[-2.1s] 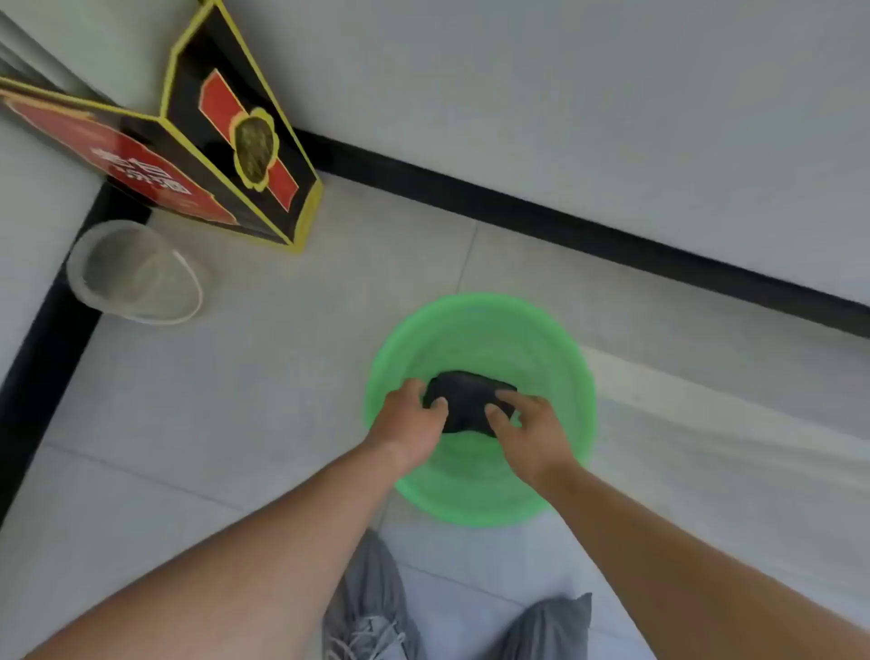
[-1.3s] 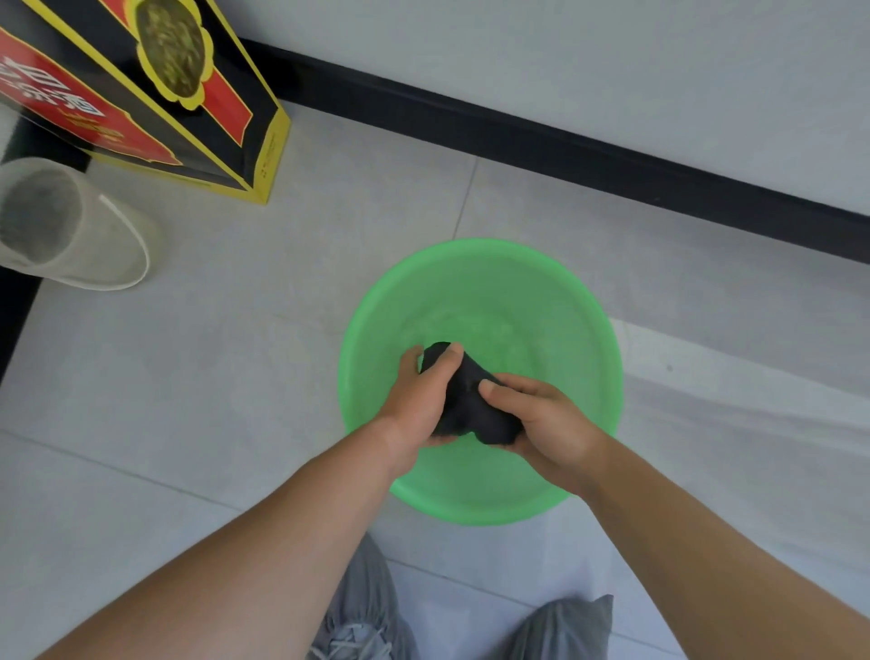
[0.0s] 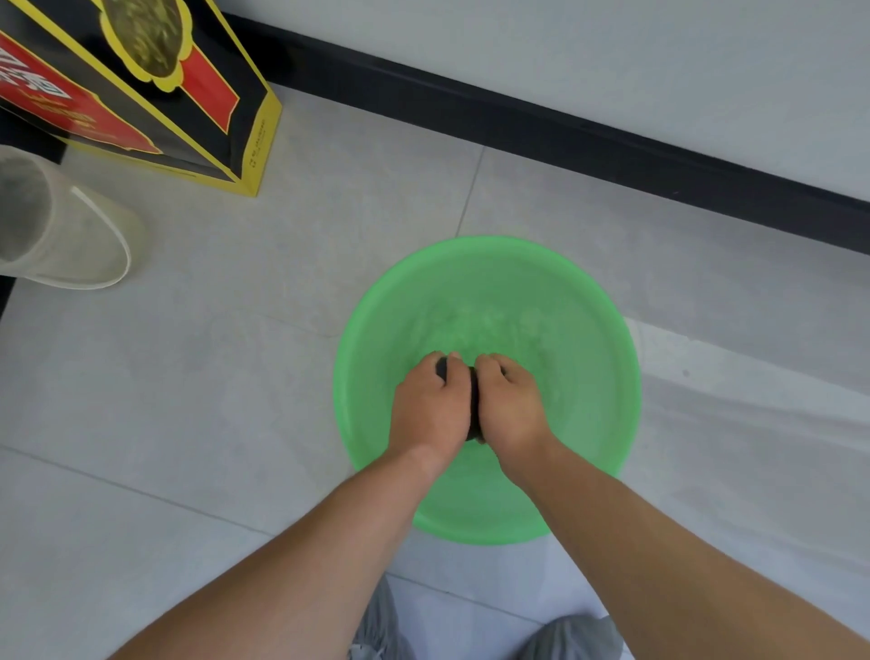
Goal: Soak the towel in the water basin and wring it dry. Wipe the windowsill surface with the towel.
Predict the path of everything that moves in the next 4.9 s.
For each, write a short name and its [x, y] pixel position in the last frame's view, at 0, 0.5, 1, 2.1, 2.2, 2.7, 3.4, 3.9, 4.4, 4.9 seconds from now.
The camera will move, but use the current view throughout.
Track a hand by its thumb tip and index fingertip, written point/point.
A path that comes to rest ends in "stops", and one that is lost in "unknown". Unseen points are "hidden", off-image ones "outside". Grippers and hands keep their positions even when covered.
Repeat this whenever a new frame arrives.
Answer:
dark grey towel: [472, 397] [446, 371] [464, 383] [467, 431] [473, 446] hidden hidden hidden hidden hidden
left hand: [453, 351]/[455, 387] [464, 342]/[453, 381] [447, 358]/[454, 393] [448, 377]/[442, 392] [450, 397]/[441, 391] unknown
right hand: [478, 368]/[480, 385] [469, 344]/[460, 383] [472, 372]/[479, 386] [483, 385]/[474, 398] [491, 398]/[488, 385] unknown

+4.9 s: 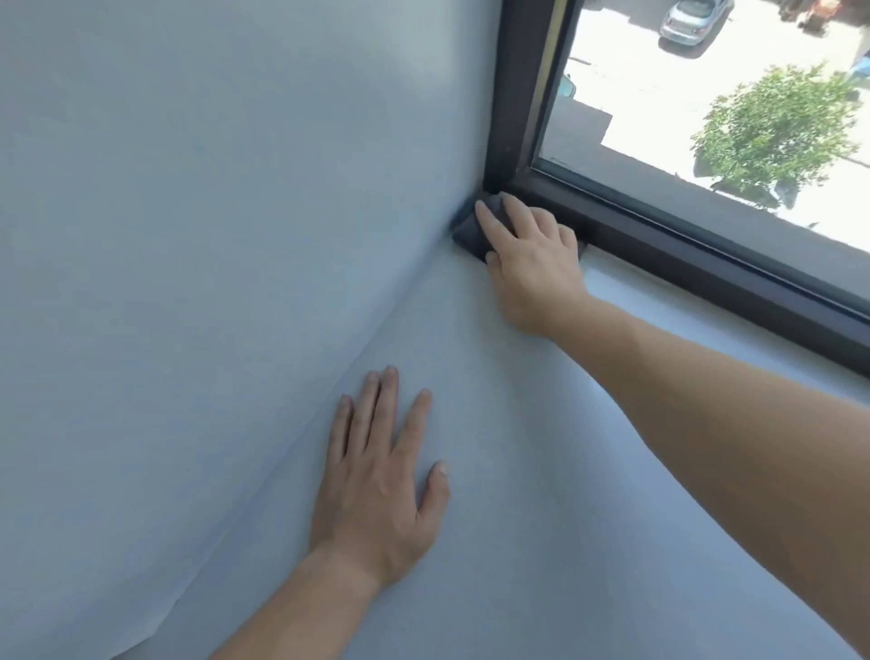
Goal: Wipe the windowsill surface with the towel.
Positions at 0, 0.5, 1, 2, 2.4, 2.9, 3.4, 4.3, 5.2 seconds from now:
dark grey towel: [503, 230] [506, 262] [556, 284] [552, 269] [497, 317] [496, 282] [515, 377] [451, 488] [496, 404]
left hand: [435, 467]/[417, 395] [434, 467]/[416, 396] [437, 468]/[418, 398] [435, 469]/[418, 397] [420, 473]/[402, 432] [393, 518]/[384, 450] [394, 518]/[382, 450] [340, 633]/[342, 543] [338, 632]/[322, 560]
right hand: [492, 253]/[484, 206] [506, 283]/[486, 241] [545, 313]/[540, 265] [538, 284]/[535, 242] [496, 337]/[475, 294] [481, 306]/[473, 263] [503, 414]/[493, 360] [448, 527]/[426, 464] [488, 435]/[479, 378]

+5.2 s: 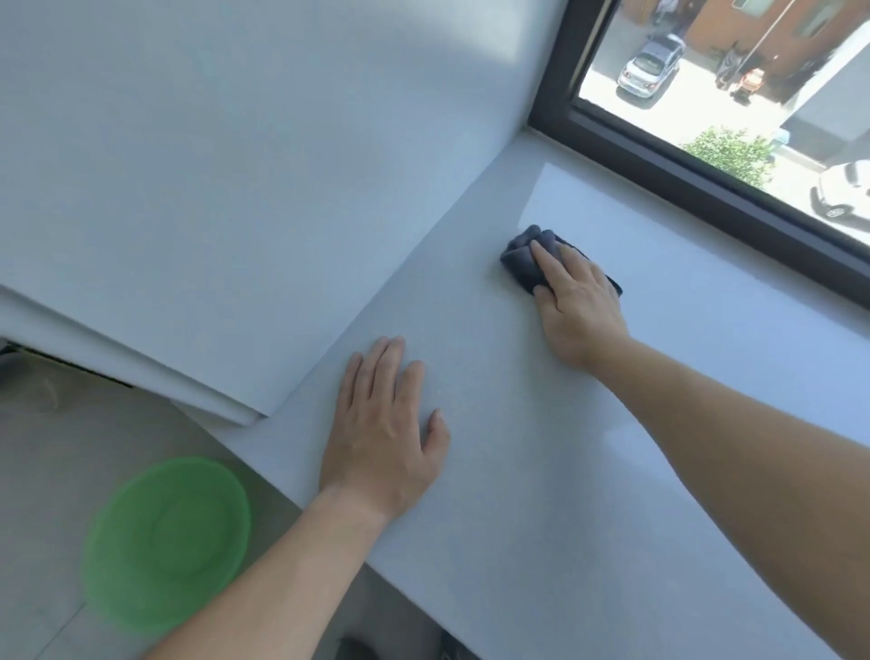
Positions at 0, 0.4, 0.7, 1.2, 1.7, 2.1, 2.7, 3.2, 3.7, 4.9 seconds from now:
dark grey towel: [548, 264] [577, 297] [531, 348] [452, 276] [460, 307] [525, 369] [344, 416] [318, 463] [394, 493] [596, 194]
left hand: [430, 414]/[410, 370] [427, 414]/[417, 384] [440, 464]/[417, 423] [427, 460]/[397, 425] [437, 523]/[368, 493] [434, 533]/[374, 501] [454, 559]/[363, 570] [453, 572]/[352, 587] [428, 627]/[338, 605] [552, 312]/[531, 286]
right hand: [541, 288]/[534, 246] [571, 323]/[570, 277] [545, 376]/[513, 334] [457, 299]/[434, 260] [464, 337]/[442, 293] [529, 407]/[507, 357] [366, 435]/[314, 406] [352, 477]/[287, 467] [426, 502]/[369, 489] [588, 210]/[586, 174]

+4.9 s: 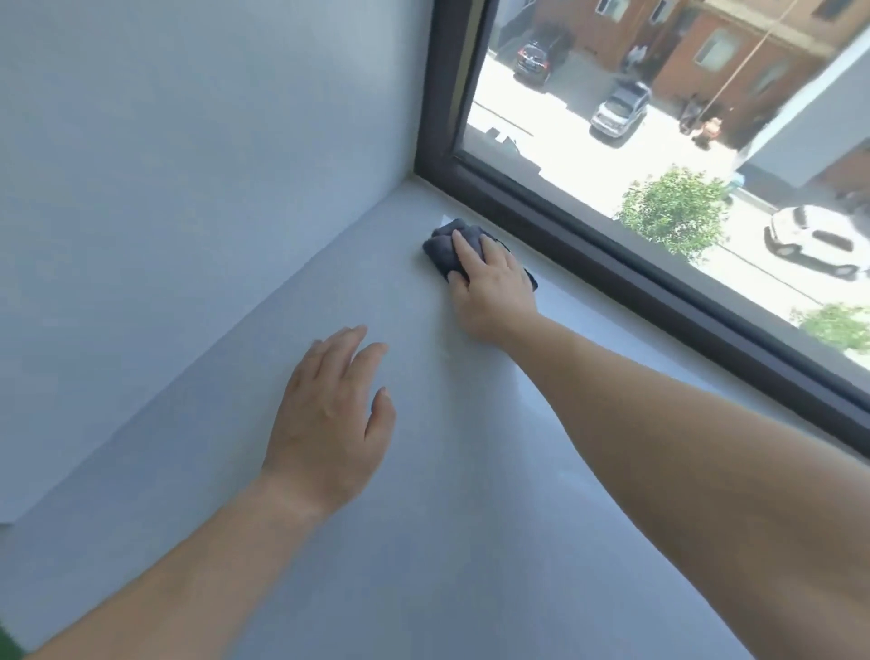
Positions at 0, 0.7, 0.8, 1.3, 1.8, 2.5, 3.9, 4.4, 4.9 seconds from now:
dark grey towel: [468, 253] [520, 259] [532, 267] [529, 306] [573, 310] [552, 350] [464, 425] [419, 479] [394, 512]
left hand: [379, 389]/[375, 354] [436, 363]/[432, 332] [436, 362]/[433, 331] [435, 362]/[432, 329] [435, 363]/[431, 329] [399, 377]/[398, 346] [329, 465]/[358, 406] [316, 461]/[347, 410] [260, 514]/[295, 442]
right hand: [457, 269]/[460, 232] [507, 272]/[513, 240] [523, 281]/[527, 249] [519, 327]/[519, 290] [550, 323]/[569, 290] [536, 372]/[548, 331] [434, 453]/[457, 403] [394, 521]/[409, 457] [368, 548]/[386, 483]

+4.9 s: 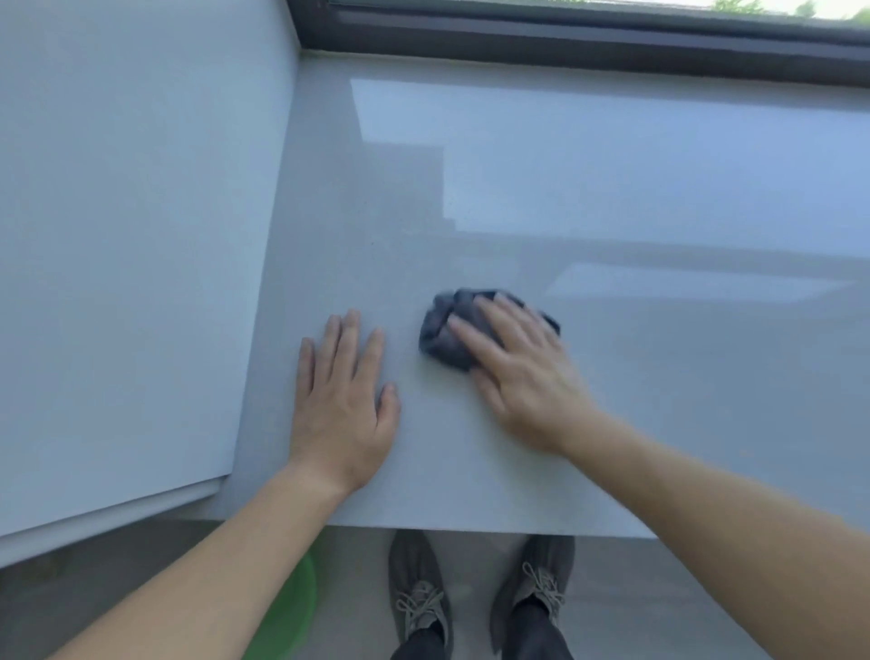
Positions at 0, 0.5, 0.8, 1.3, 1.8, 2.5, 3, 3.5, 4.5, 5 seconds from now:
dark grey towel: [478, 328] [531, 289] [461, 446] [492, 458] [636, 382] [619, 260] [576, 269] [564, 251] [593, 89] [547, 85]
left hand: [386, 383]/[372, 329] [383, 386]/[375, 329] [381, 377]/[378, 330] [387, 374]/[375, 329] [460, 367]/[450, 324] [502, 276]/[492, 232] [502, 271]/[492, 235] [486, 279]/[488, 240] [495, 167]/[473, 134] [523, 154]/[506, 125]
right hand: [476, 361]/[459, 314] [516, 325]/[515, 274] [463, 492]/[436, 443] [489, 495]/[475, 441] [612, 408]/[627, 355] [594, 282]/[602, 233] [563, 301]/[548, 253] [559, 279]/[540, 237] [577, 103]/[588, 66] [543, 107]/[533, 65]

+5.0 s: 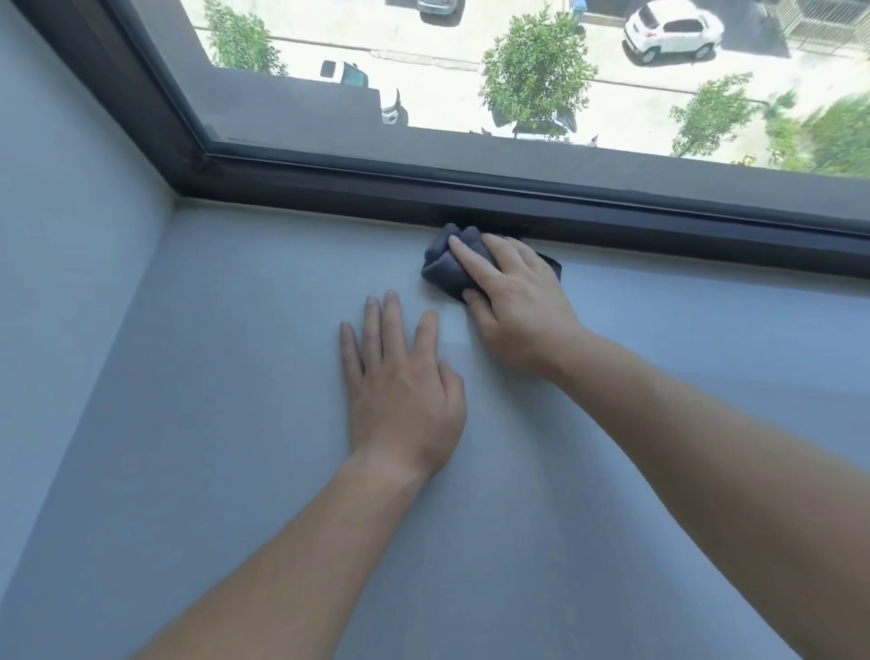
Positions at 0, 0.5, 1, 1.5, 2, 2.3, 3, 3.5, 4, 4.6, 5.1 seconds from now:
dark grey towel: [477, 264] [641, 277] [612, 287] [599, 391] [624, 407] [599, 464] [642, 492] [612, 642] outside outside outside
left hand: [433, 364]/[422, 312] [447, 362]/[427, 308] [481, 368]/[465, 316] [483, 371]/[464, 320] [482, 373]/[466, 321] [478, 391]/[464, 332] [482, 559]/[474, 478] [485, 564]/[477, 479] [481, 596]/[479, 525] outside/[490, 608] outside
right hand: [471, 290]/[461, 238] [632, 297]/[632, 251] [589, 310]/[596, 262] [589, 437]/[567, 377] [612, 442]/[599, 379] [586, 510]/[568, 441] [608, 531]/[618, 460] outside/[582, 606] outside outside outside

